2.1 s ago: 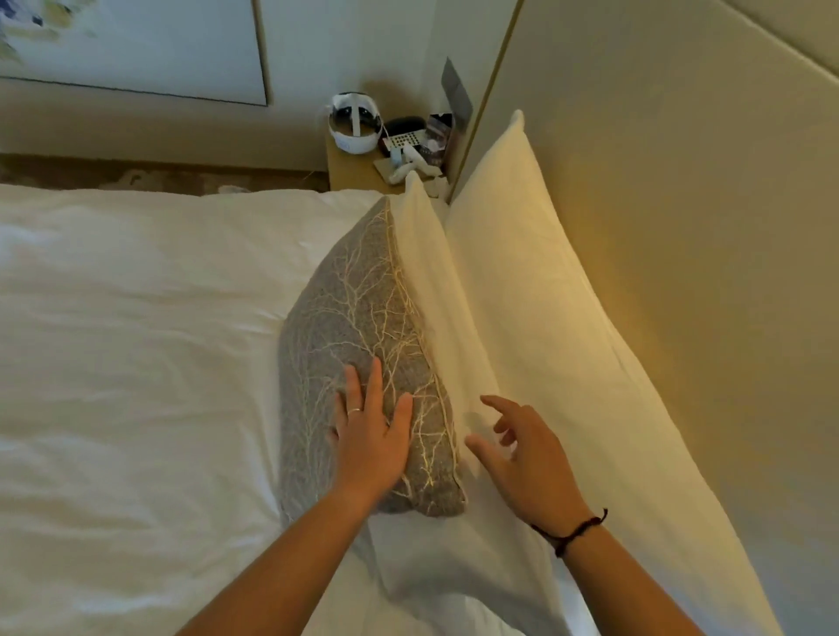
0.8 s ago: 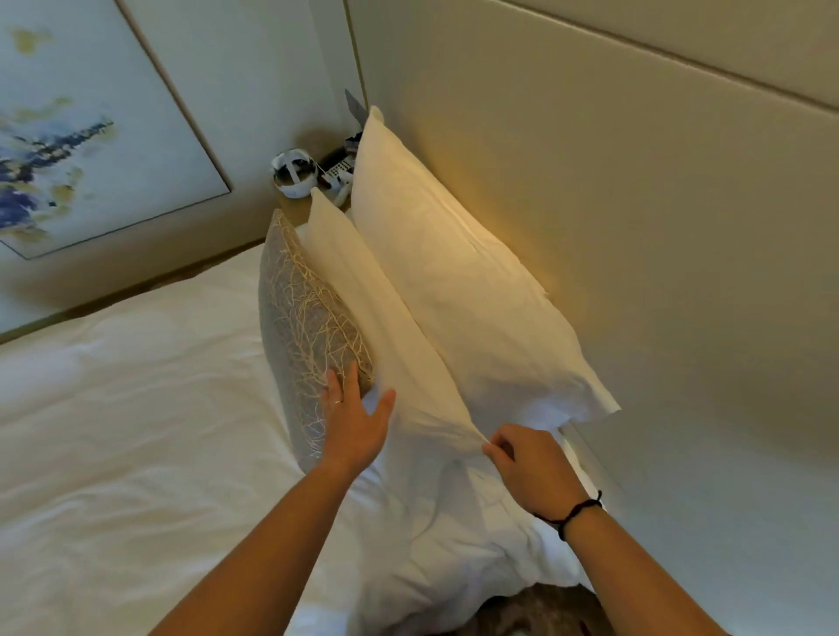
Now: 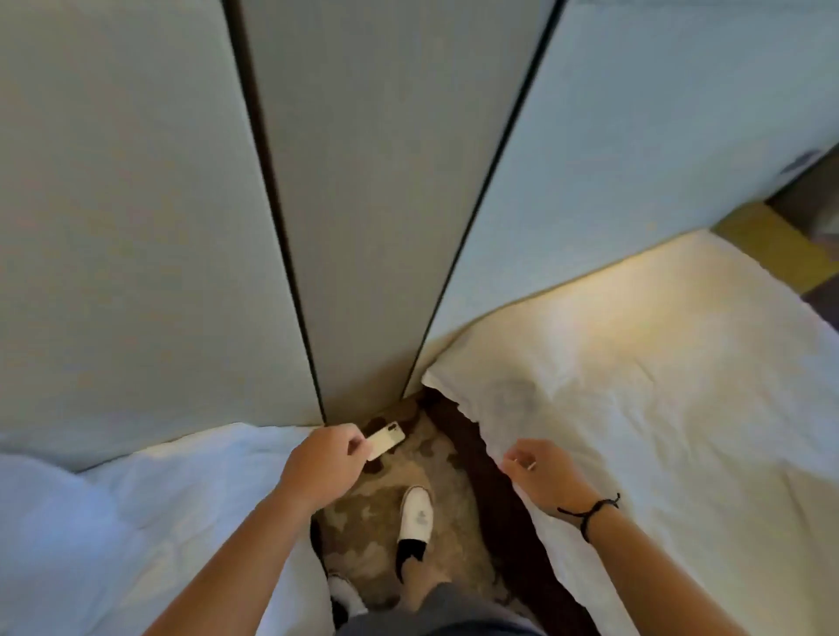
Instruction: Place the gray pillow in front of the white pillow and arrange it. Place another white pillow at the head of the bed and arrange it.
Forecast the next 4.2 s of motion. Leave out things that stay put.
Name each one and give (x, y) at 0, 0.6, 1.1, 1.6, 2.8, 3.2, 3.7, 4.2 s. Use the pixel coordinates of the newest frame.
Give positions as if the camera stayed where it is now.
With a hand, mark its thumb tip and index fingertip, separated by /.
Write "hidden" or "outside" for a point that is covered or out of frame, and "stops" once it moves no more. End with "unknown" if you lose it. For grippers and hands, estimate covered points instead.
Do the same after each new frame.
left hand: (370, 439)/(364, 458) (720, 574)/(687, 585) outside outside outside outside outside outside
right hand: (500, 461)/(505, 475) outside outside outside outside outside outside outside

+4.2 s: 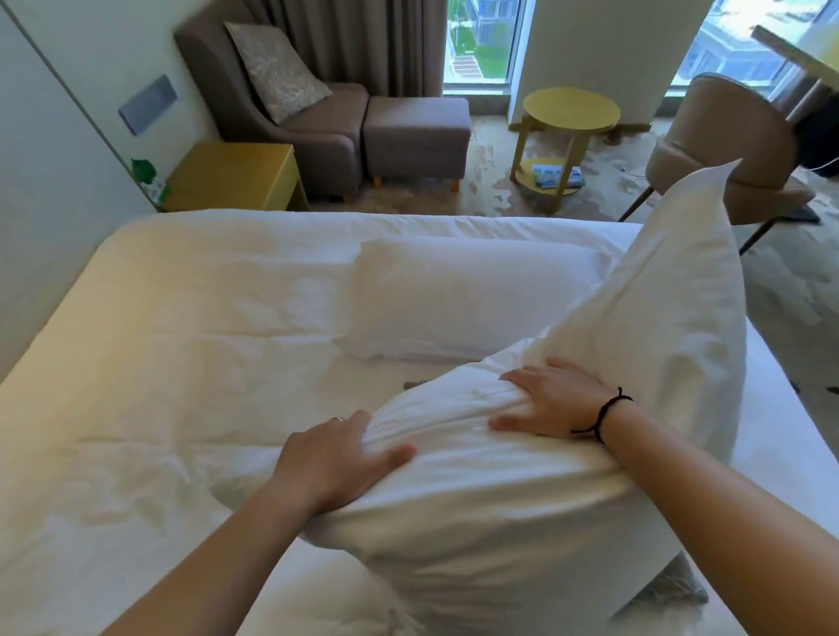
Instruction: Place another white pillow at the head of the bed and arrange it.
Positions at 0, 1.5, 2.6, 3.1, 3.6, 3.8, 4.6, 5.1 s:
large white pillow: (544, 466) outside (24, 518) (3, 502) outside outside outside outside
left hand: (409, 449)/(369, 433) outside outside outside outside outside outside outside
right hand: (490, 421)/(501, 385) outside (100, 395)/(130, 378) (1, 431)/(70, 389) (55, 376)/(62, 392) (15, 335)/(17, 353) outside outside

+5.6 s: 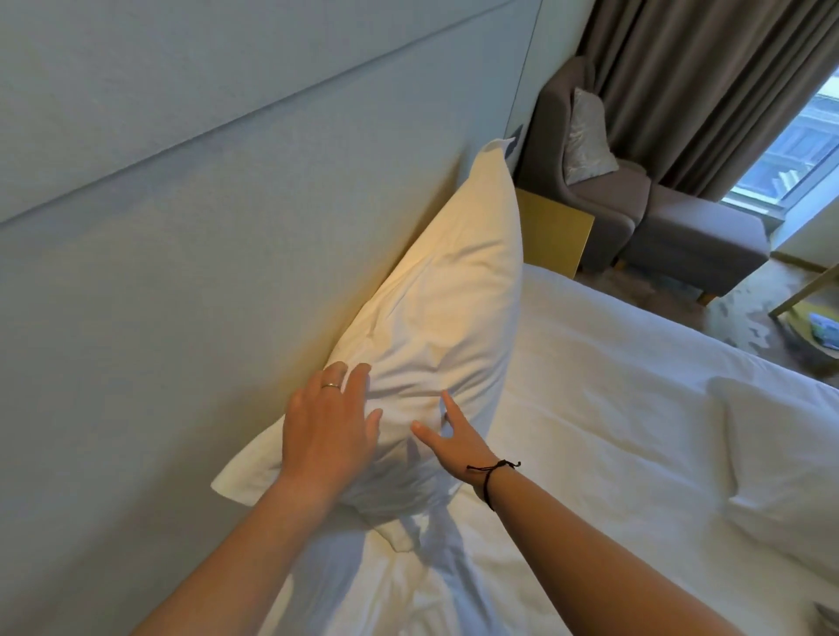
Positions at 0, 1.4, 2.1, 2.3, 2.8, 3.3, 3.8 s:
large white pillow: (422, 348) hidden (403, 364) stops
small white pillow: (787, 472) outside (773, 532) (677, 537) (648, 540) (654, 555) (672, 589)
left hand: (380, 411)/(363, 373) (645, 516)/(639, 482) (625, 487)/(611, 460) (626, 485)/(612, 453) (600, 443)/(561, 431) (600, 460)/(562, 450) outside/(685, 630)
right hand: (410, 419)/(443, 386) (756, 519)/(763, 511) (643, 522)/(660, 540) (595, 583)/(606, 591) (644, 470)/(652, 450) (659, 520)/(667, 491) (737, 530)/(715, 514)

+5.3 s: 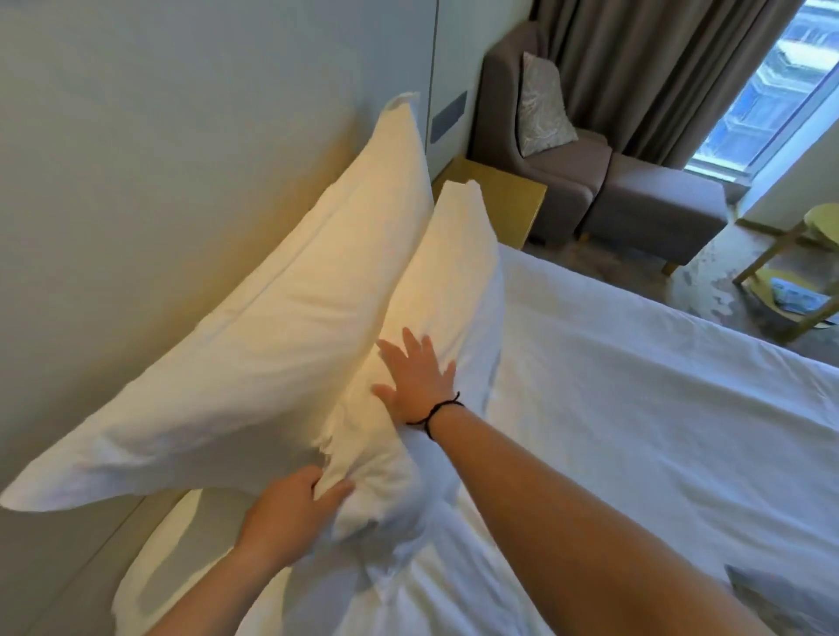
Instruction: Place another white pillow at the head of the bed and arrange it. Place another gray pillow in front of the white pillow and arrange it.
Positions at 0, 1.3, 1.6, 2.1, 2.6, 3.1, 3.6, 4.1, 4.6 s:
small white pillow: (426, 361) (457, 368) (460, 358) (449, 369) (404, 382) stops
gray branch-patterned pillow: (793, 606) (793, 606) (793, 606) (793, 606) (793, 606) (793, 606) outside outside (726, 561)
left hand: (351, 480)/(321, 500) (365, 483)/(346, 438) (384, 462)/(401, 434) (334, 486)/(328, 435) (455, 546)/(457, 508) outside outside outside (733, 606)/(655, 469)
right hand: (372, 384)/(383, 344) (385, 452)/(386, 474) (402, 424)/(406, 432) (339, 435)/(347, 471) (522, 547)/(518, 553) outside outside outside (669, 558)/(649, 554)

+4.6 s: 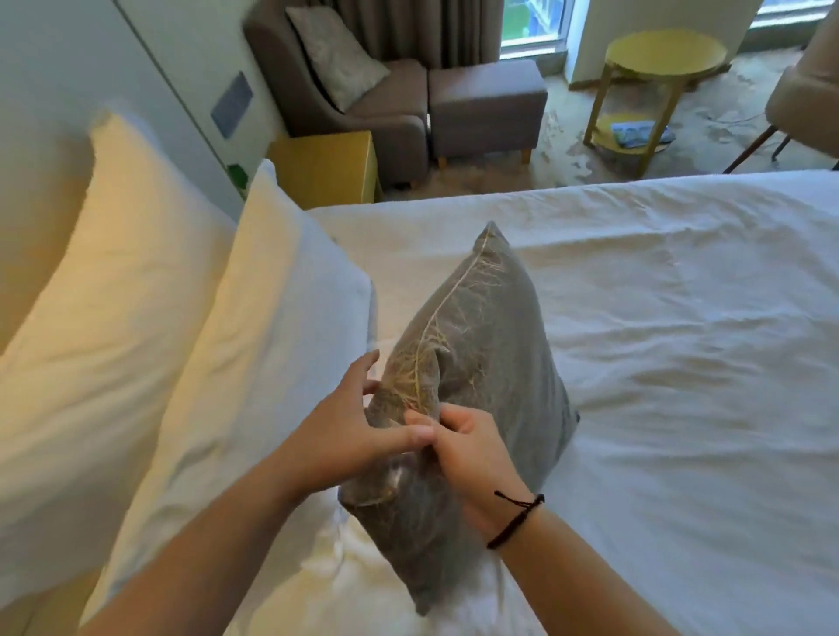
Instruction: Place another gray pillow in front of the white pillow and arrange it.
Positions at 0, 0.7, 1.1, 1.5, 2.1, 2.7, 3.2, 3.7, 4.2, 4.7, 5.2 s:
large white pillow: (98, 354) (98, 354) (98, 354) (98, 354) (98, 354) (85, 369) (64, 363) (67, 371) (81, 362) (60, 362) (75, 372)
gray branch-patterned pillow: (472, 393) (460, 417) (328, 328) (328, 317) stops
left hand: (436, 431)/(389, 349) (356, 428)/(340, 478) (238, 370)/(230, 364) (196, 489)/(169, 468) outside outside outside outside outside outside outside
right hand: (407, 418)/(394, 423) (429, 335)/(440, 325) (250, 322)/(250, 291) (241, 376)/(259, 328) (153, 415)/(140, 387) outside/(63, 416) outside/(60, 413) outside/(32, 419) outside/(51, 417) outside/(50, 399) outside/(55, 402)

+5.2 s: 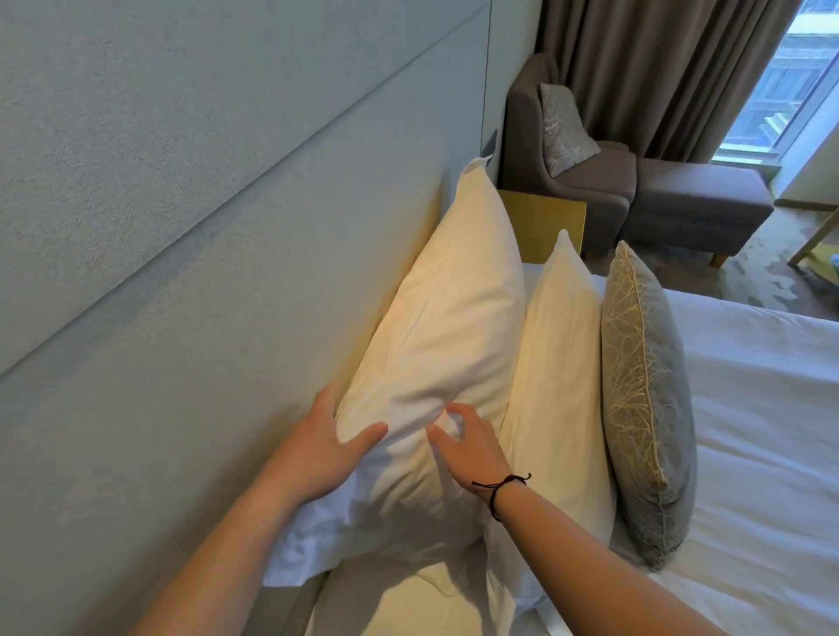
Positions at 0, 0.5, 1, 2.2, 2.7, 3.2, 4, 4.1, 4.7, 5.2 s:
large white pillow: (433, 374) (451, 345) (458, 314) (457, 304) (451, 329) (447, 344) (420, 383) stops
small white pillow: (557, 407) (557, 407) (557, 407) (557, 407) (557, 407) (557, 407) (557, 407) (552, 416) (548, 425) (538, 429)
left hand: (381, 423)/(347, 388) (434, 300)/(407, 288) (425, 249)/(431, 241) (464, 210)/(454, 197) (414, 270)/(418, 268) (403, 326)/(394, 326) (500, 469)/(496, 453) (523, 498)/(505, 485) (490, 444)/(489, 464) (484, 479)/(480, 505)
right hand: (427, 424)/(446, 403) (483, 317)/(499, 305) (498, 285)/(518, 278) (486, 300)/(507, 284) (481, 335)/(498, 328) (429, 377)/(463, 349) (522, 487)/(541, 445) (535, 493)/(559, 454) (551, 498)/(584, 471) (523, 485)/(555, 452)

